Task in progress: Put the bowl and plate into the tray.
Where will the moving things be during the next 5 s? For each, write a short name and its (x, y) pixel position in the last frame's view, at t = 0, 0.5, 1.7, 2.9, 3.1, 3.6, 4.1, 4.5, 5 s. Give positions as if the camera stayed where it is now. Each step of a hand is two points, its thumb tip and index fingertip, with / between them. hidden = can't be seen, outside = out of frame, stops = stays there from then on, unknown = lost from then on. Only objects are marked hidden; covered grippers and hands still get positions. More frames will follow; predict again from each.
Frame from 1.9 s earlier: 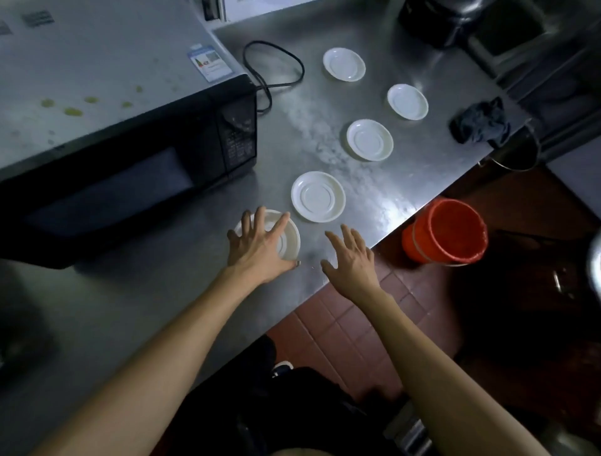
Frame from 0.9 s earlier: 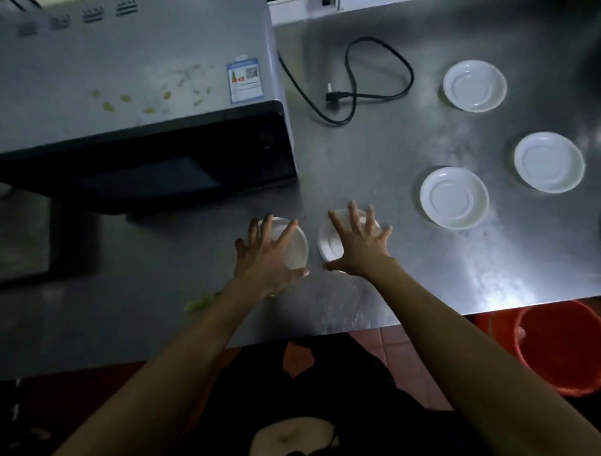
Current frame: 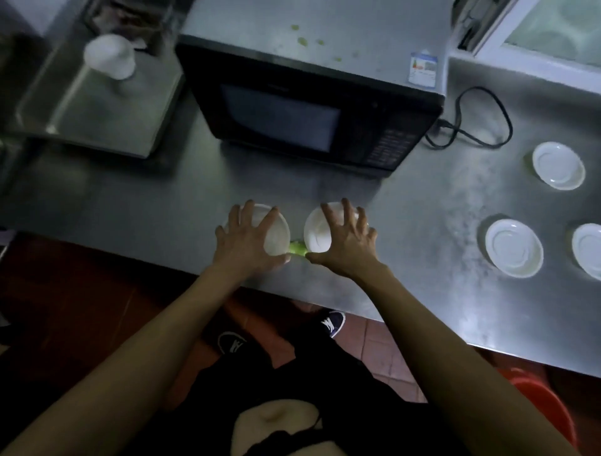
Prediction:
small white plate: (263, 232) (100, 249) (69, 95) (75, 90) hidden hidden hidden hidden hidden
small white plate: (333, 231) (204, 226) (141, 105) (103, 95) (103, 103) (107, 110) (119, 115) stops
left hand: (290, 258)/(274, 206) (149, 264)/(121, 214) (112, 120)/(88, 76) (66, 91)/(70, 80) (56, 91)/(62, 82) (49, 94)/(60, 88) (61, 100)/(72, 90) (82, 110)/(90, 96) (140, 164)/(154, 143)
right hand: (306, 258)/(326, 205) (181, 260)/(192, 196) (118, 133)/(133, 79) (87, 114)/(99, 67) (86, 127)/(96, 84) (86, 130)/(96, 90) (93, 128)/(114, 94) (105, 110)/(119, 88) (177, 190)/(197, 167)

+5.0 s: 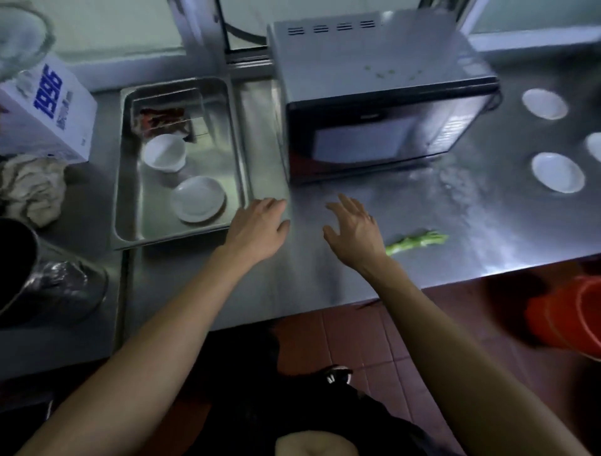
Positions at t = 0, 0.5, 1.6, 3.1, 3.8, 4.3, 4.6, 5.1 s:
small white plate: (558, 172) (558, 172) (558, 172) (558, 172) (565, 165) (582, 166) (585, 176) (557, 208)
small white plate: (595, 146) (595, 146) (595, 146) (595, 146) (595, 146) outside (600, 158) (574, 181)
left hand: (286, 221)/(283, 200) (434, 245)/(437, 218) (575, 221)/(580, 205) (581, 198)/(572, 162) (595, 182)/(573, 150) outside/(586, 150) outside/(583, 157) (594, 214)/(552, 186)
right hand: (327, 229)/(331, 204) (488, 272)/(502, 246) outside outside outside outside/(599, 135) outside/(595, 141) (591, 206)/(570, 164)

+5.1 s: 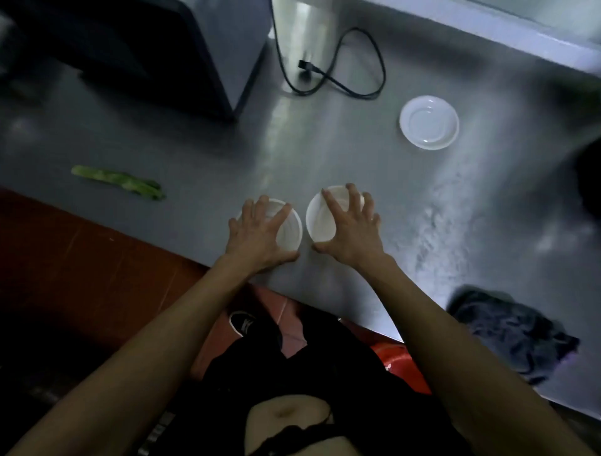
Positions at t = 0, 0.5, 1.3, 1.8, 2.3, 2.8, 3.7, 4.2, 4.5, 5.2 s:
small white plate: (273, 228) (118, 258) outside outside outside outside outside outside outside hidden
small white plate: (337, 216) (186, 229) (22, 179) outside outside outside outside outside outside outside
left hand: (298, 255)/(287, 203) (152, 273)/(121, 225) (8, 229)/outside outside outside outside outside outside outside outside
right hand: (313, 248)/(328, 191) (171, 267)/(163, 206) (16, 221)/outside outside outside outside outside outside outside outside

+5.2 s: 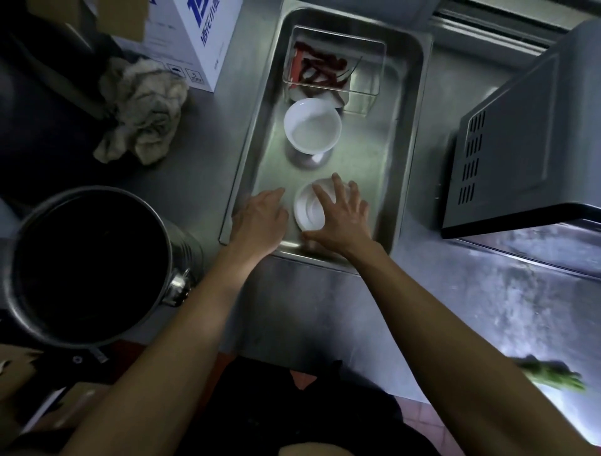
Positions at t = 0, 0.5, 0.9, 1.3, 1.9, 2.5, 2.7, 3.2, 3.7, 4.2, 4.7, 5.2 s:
small white plate: (321, 206) (342, 198) (347, 205) stops
left hand: (281, 205)/(280, 187) (287, 210)/(286, 189) (318, 220)/(316, 195) (424, 288)/(425, 260) outside outside outside outside outside outside outside outside
right hand: (302, 235)/(318, 184) (317, 222)/(339, 180) (343, 231)/(358, 197) (464, 315)/(487, 277) outside outside outside outside outside outside outside outside

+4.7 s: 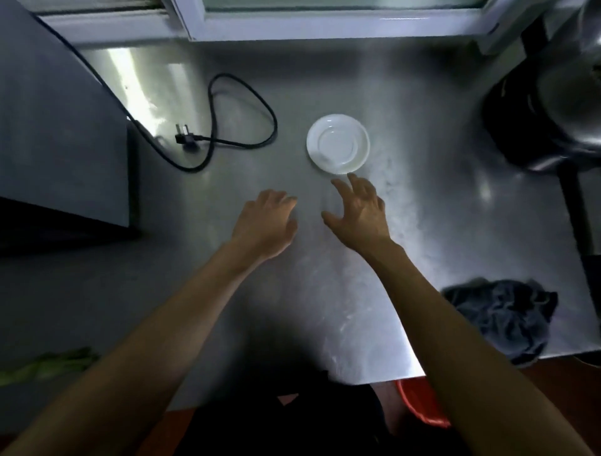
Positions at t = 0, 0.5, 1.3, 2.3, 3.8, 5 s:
small white plate: (338, 144) (338, 144) (321, 187) (113, 333) outside outside
green vegetable stalk: (42, 368) (42, 368) (42, 368) (42, 368) outside outside
left hand: (292, 217)/(290, 197) (299, 183)/(296, 169) (282, 216)/(274, 197) (52, 380)/(45, 358) outside outside
right hand: (324, 214)/(338, 179) (314, 176)/(318, 124) (305, 222)/(300, 165) (94, 384)/(75, 316) outside outside

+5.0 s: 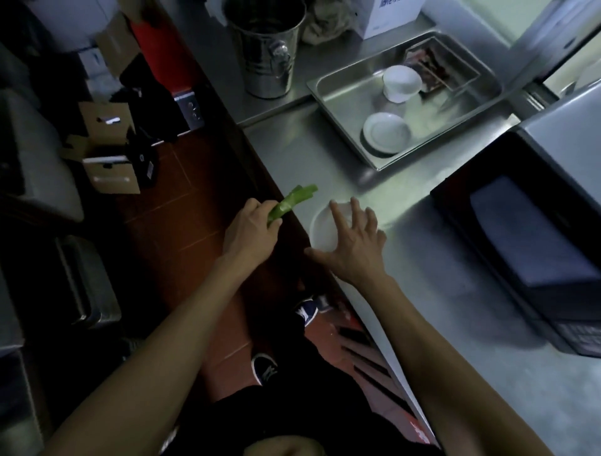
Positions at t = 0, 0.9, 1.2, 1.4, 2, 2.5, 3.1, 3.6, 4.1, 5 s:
small white plate: (341, 234) (393, 132) (387, 114) (387, 121) (387, 125) (380, 127) stops
green vegetable stalk: (282, 208) (356, 93) (372, 74) (373, 79) (374, 87) (373, 95) (388, 120) stops
left hand: (279, 218)/(276, 203) (349, 97)/(350, 93) (365, 75)/(370, 74) (366, 79)/(371, 78) (368, 86)/(373, 84) (362, 95)/(369, 92) (380, 115)/(387, 115) (381, 122)/(389, 121) (378, 117)/(386, 110) (417, 221)/(438, 212)
right hand: (307, 251)/(335, 202) (362, 141)/(398, 110) (359, 122)/(395, 98) (361, 126)/(396, 108) (359, 124)/(395, 109) (369, 122)/(401, 106) (402, 135)/(408, 125) (399, 136)/(407, 129) (394, 134)/(406, 122) (427, 261)/(455, 256)

